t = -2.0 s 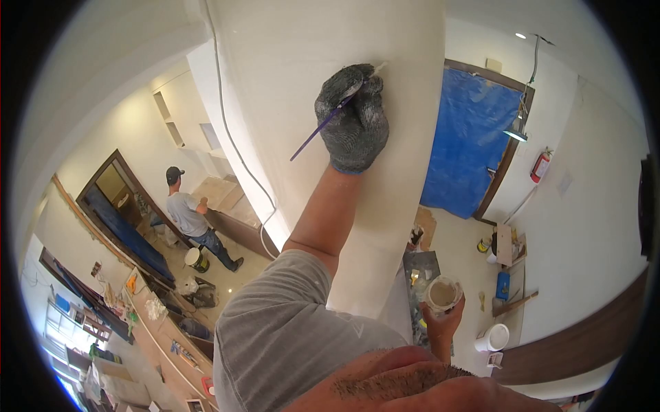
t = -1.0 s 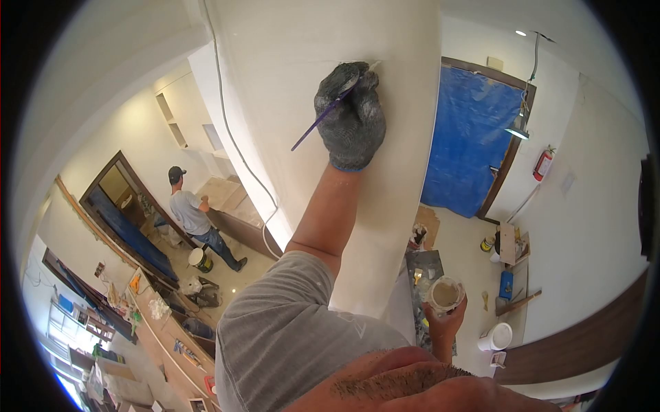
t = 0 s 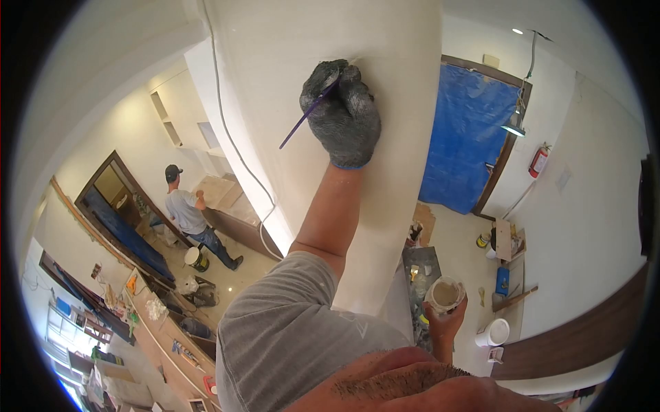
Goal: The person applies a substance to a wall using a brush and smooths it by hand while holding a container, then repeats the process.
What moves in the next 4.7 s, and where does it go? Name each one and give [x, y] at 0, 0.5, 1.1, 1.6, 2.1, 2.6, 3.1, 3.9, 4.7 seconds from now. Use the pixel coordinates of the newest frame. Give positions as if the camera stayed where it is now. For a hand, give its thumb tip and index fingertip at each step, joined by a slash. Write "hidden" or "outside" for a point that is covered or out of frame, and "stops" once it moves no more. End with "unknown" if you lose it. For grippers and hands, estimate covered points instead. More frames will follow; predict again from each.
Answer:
thin purple paintbrush: [319, 101] [324, 100] [331, 100] [324, 101] [330, 102] [325, 107] [321, 109] [351, 113] [327, 148]
left hand: [353, 78]/[353, 71] [355, 78]/[353, 70] [363, 75]/[364, 74] [361, 75]/[359, 74] [357, 70]/[364, 77] [354, 72]/[352, 74] [356, 76]/[355, 79] [369, 78]/[371, 78] [356, 108]/[356, 97]

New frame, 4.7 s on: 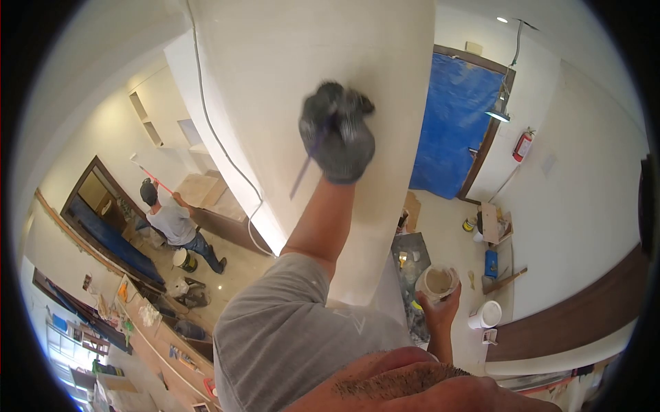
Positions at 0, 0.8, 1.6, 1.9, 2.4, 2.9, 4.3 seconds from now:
thin purple paintbrush: [319, 142] [277, 227] [285, 192] [290, 195] [296, 198] [296, 197] [301, 204]
clear plastic cup of beige paint: [438, 283] [295, 205] [306, 185] [311, 186] [317, 188] [318, 189] [325, 197]
left hand: [349, 99]/[348, 88] [318, 242]/[286, 184] [320, 218]/[302, 170] [331, 222]/[300, 168] [336, 225]/[308, 170] [331, 225]/[313, 169] [339, 235]/[320, 173]
right hand: [417, 294]/[449, 271] [315, 230]/[329, 171] [350, 108]/[341, 51] [362, 109]/[355, 51] [416, 105]/[457, 53] [343, 32]/outside [322, 217]/[335, 169]

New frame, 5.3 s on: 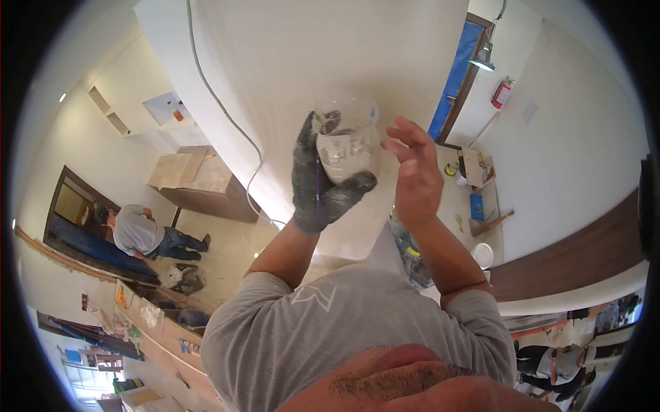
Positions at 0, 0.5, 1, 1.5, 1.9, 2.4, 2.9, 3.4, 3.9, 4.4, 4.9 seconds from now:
thin purple paintbrush: [318, 165] [304, 160] [306, 149] [309, 148] [316, 154] [321, 159] [316, 162] [313, 161] [313, 163] [310, 161] [317, 157]
clear plastic cup of beige paint: [346, 142] [331, 138] [333, 129] [336, 126] [343, 132] [348, 137] [341, 139] [338, 139] [338, 141] [335, 143] [339, 140]
left hand: [375, 181]/[330, 113] [361, 174]/[310, 113] [363, 163]/[322, 109] [366, 162]/[329, 110] [373, 171]/[330, 107] [377, 171]/[338, 116] [372, 175]/[327, 115] [368, 175]/[325, 113] [367, 173]/[335, 126] [363, 175]/[323, 122] [362, 171]/[340, 121]
right hand: [395, 165]/[392, 131] [434, 51]/[469, 44] outside outside outside [502, 7]/[491, 10] outside outside outside [381, 2]/outside outside

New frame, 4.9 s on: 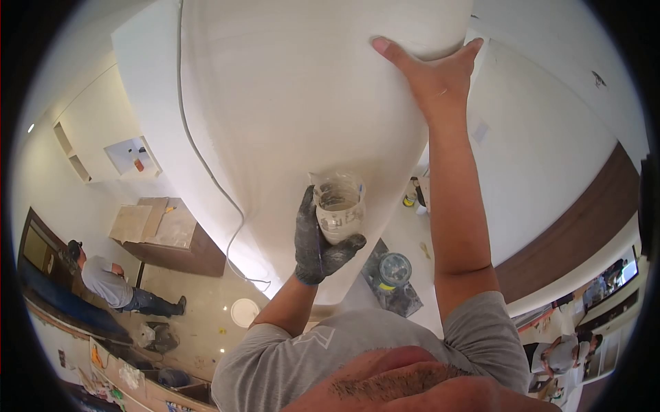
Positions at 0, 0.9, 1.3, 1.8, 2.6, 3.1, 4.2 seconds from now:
thin purple paintbrush: [318, 227] [308, 239] [323, 246] [324, 250] [328, 248] [320, 251] [308, 246]
clear plastic cup of beige paint: [339, 207] [338, 227] [348, 228] [346, 229] [352, 228] [344, 229] [332, 228]
left hand: [369, 238]/[335, 185] [369, 265]/[322, 204] [379, 260]/[329, 204] [381, 261]/[322, 208] [386, 257]/[332, 206] [378, 258]/[326, 209] [362, 256]/[313, 207]
right hand: [375, 45]/[471, 48] [424, 53]/[480, 51] [453, 58]/[458, 56] [412, 56]/[444, 52] [399, 48]/[452, 50] [458, 59]/[457, 66] [387, 138]/[346, 71]

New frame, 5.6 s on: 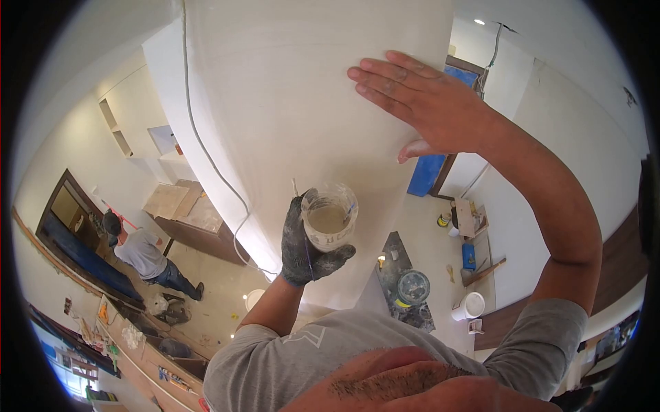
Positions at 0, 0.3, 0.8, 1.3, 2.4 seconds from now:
clear plastic cup of beige paint: [329, 217] [331, 218] [331, 218] [329, 217] [318, 226]
left hand: [354, 251]/[318, 196] [354, 253]/[316, 194] [349, 250]/[316, 194] [348, 250]/[311, 194] [338, 255]/[314, 205]

